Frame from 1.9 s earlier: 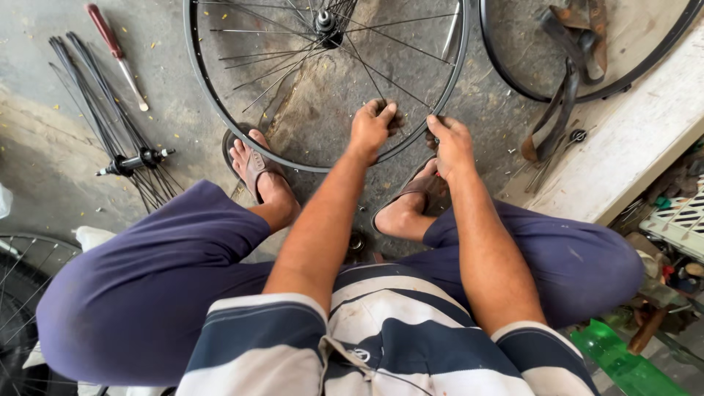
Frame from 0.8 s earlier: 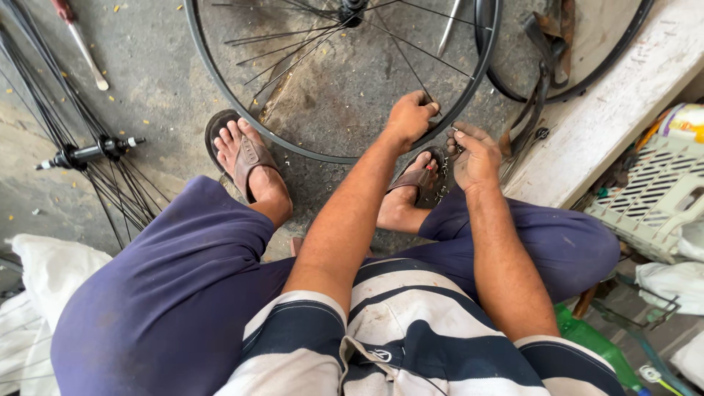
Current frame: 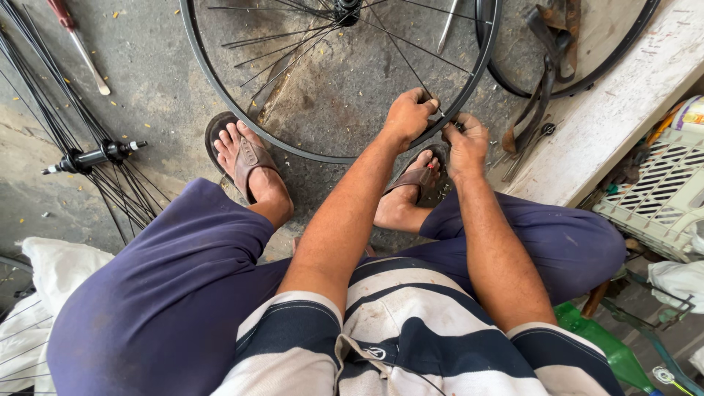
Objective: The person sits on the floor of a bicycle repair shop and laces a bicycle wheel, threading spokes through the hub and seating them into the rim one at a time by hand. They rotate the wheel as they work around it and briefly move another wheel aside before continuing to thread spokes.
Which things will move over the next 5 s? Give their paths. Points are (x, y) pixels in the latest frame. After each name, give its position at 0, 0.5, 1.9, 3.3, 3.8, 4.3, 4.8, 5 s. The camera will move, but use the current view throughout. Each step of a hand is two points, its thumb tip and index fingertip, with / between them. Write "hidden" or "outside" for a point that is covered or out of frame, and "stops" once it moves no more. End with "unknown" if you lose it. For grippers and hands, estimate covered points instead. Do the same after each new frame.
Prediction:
partly laced black bicycle wheel: (344, 17) (344, 18) (333, 53) (340, 35) (340, 30) stops
left hand: (436, 102)/(435, 106) (434, 105)/(434, 109) (428, 132)/(421, 122) outside outside outside outside outside
right hand: (444, 122)/(448, 116) (443, 123)/(451, 116) (438, 137)/(439, 125) (452, 120)/(436, 114) (449, 118)/(436, 112) (449, 116)/(437, 110) stops

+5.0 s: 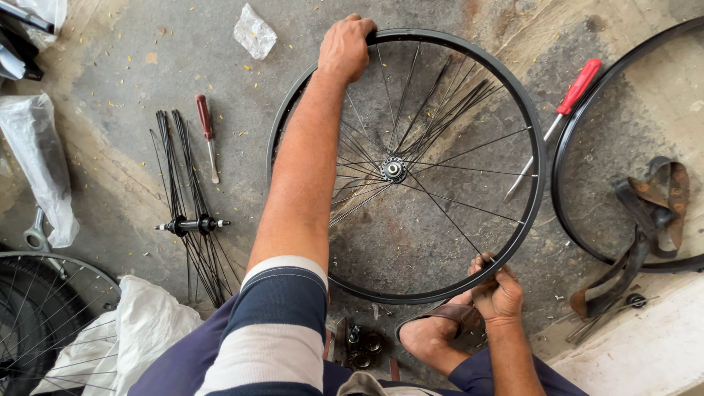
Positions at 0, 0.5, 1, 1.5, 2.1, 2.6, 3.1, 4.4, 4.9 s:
partly laced black bicycle wheel: (399, 167) (400, 168) (397, 169) (397, 171) (397, 172) (396, 172) (398, 171) (384, 182) (384, 182)
left hand: (359, 43)/(373, 31) (388, 37)/(399, 26) (405, 34)/(420, 26) (456, 45)/(464, 46) (492, 74)/(496, 81) (498, 75)/(501, 80) (489, 85)/(482, 78) (473, 269)/(480, 267) (472, 264)/(476, 264)
right hand: (496, 265)/(485, 257) (496, 266)/(486, 256) (493, 266)/(485, 256) (491, 269)/(484, 258) (490, 269)/(482, 260) (490, 270)/(483, 262) (496, 261)/(484, 256) (478, 269)/(484, 261) (480, 270)/(484, 265)

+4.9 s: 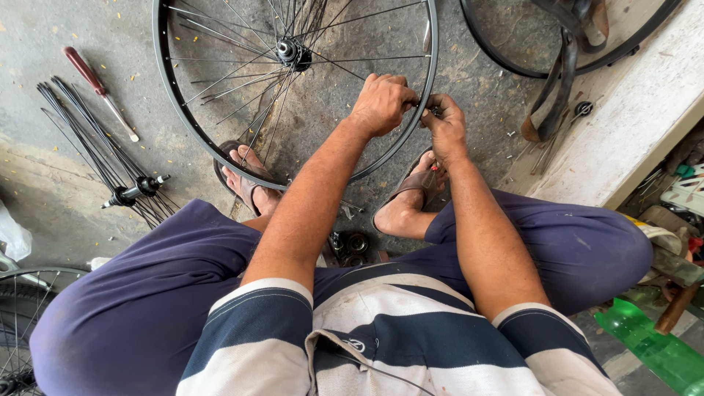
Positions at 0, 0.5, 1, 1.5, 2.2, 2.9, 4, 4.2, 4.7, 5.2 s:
partly laced black bicycle wheel: (294, 53) (293, 53) (300, 51) (300, 51) (296, 60) (301, 55) (301, 41) (298, 51) stops
left hand: (408, 105)/(413, 105) (408, 104)/(413, 104) (419, 96)/(415, 81) (417, 95)/(415, 81) (412, 105)/(414, 88) (416, 101)/(409, 98) (316, 79)/(312, 72) (278, 99)/(275, 95) (324, 89)/(328, 94) (262, 58)/(267, 48)
right hand: (420, 110)/(422, 105) (418, 113)/(420, 105) (421, 110)/(424, 95) (420, 108)/(425, 93) (428, 117)/(432, 95) (431, 112)/(434, 90) (427, 89)/(419, 97) (438, 92)/(428, 109) (398, 123)/(407, 144) (393, 125)/(398, 140)

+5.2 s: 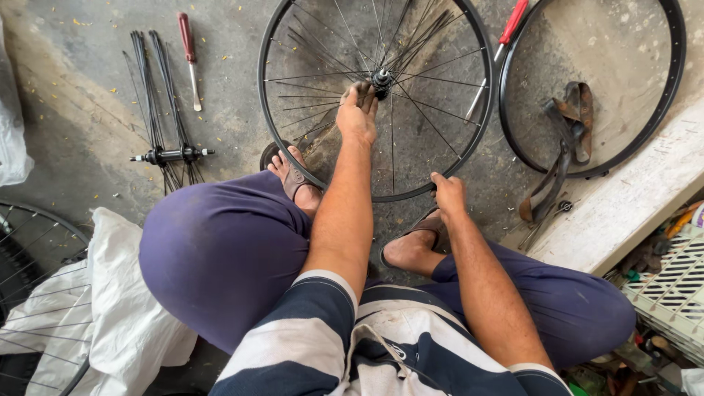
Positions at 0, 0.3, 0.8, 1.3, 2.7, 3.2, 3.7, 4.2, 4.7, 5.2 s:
left hand: (349, 81)/(355, 76) (346, 81)/(345, 70) (337, 76)/(337, 66) (377, 126)/(367, 127) (438, 165)/(430, 168) (448, 163)/(442, 172) (448, 164)/(443, 173) (447, 163)/(443, 173) (450, 166)/(448, 168) (456, 161)/(446, 166)
right hand: (432, 170)/(432, 183) (435, 173)/(436, 185) (430, 174)/(431, 186) (431, 171)/(433, 184) (486, 180)/(480, 184) (467, 182)/(468, 182) (452, 181)/(453, 177) (451, 180)/(454, 176) (449, 176)/(456, 169) (449, 168)/(454, 164)

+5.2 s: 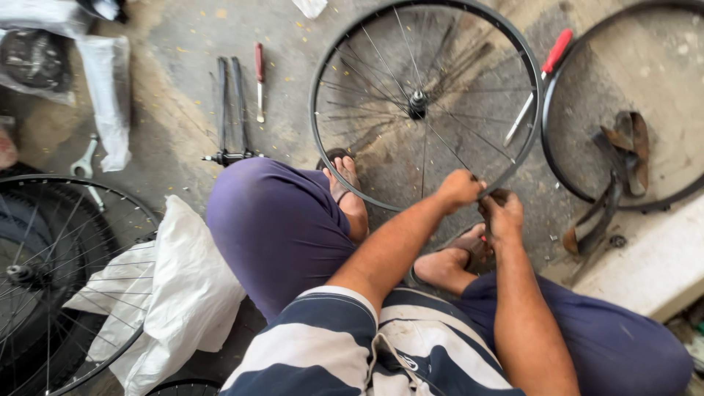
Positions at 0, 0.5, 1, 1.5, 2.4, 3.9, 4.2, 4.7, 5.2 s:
partly laced black bicycle wheel: (421, 105) (421, 103) (422, 104) (422, 104) (423, 106) (421, 111) (421, 110) (419, 112) (403, 117)
left hand: (490, 183)/(480, 189) (489, 182)/(478, 188) (479, 189)/(475, 178) (488, 184)/(483, 179) (492, 109)/(491, 104) (374, 14)/(379, 12) (398, 7)/outside (403, 5)/(409, 2) (513, 120)/(513, 117)
right hand: (483, 191)/(488, 188) (481, 193)/(489, 189) (486, 194)/(487, 188) (494, 191)/(496, 186) (501, 187)/(501, 184) (498, 195)/(496, 195) (498, 196)/(496, 194) (496, 200)/(495, 203) (495, 207)/(496, 204)

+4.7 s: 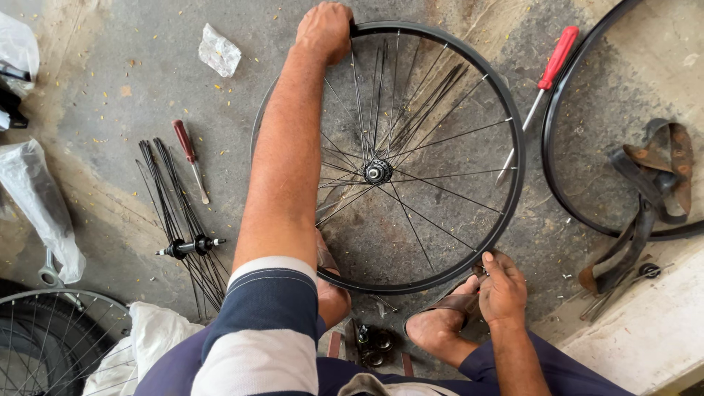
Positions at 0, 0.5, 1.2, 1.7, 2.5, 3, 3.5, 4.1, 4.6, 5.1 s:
partly laced black bicycle wheel: (384, 164) (368, 165) (377, 158) (377, 158) (375, 169) (376, 168) (377, 168) (387, 171) (383, 172) (380, 169)
left hand: (340, 29)/(348, 21) (497, 182)/(497, 175) (473, 229)/(465, 221) (473, 230)/(464, 220) (472, 240)/(464, 232) (436, 244)/(430, 244) (451, 249)/(443, 239) (464, 252)/(454, 243) (463, 252)/(454, 243) (464, 259)/(474, 246)
right hand: (491, 254)/(490, 257) (490, 263)/(491, 257) (454, 248)/(451, 242) (453, 245)/(449, 240) (451, 258)/(449, 254) (452, 258)/(449, 254) (473, 268)/(474, 262) (480, 262)/(495, 261) (473, 259)/(484, 257) (468, 261)/(473, 256)

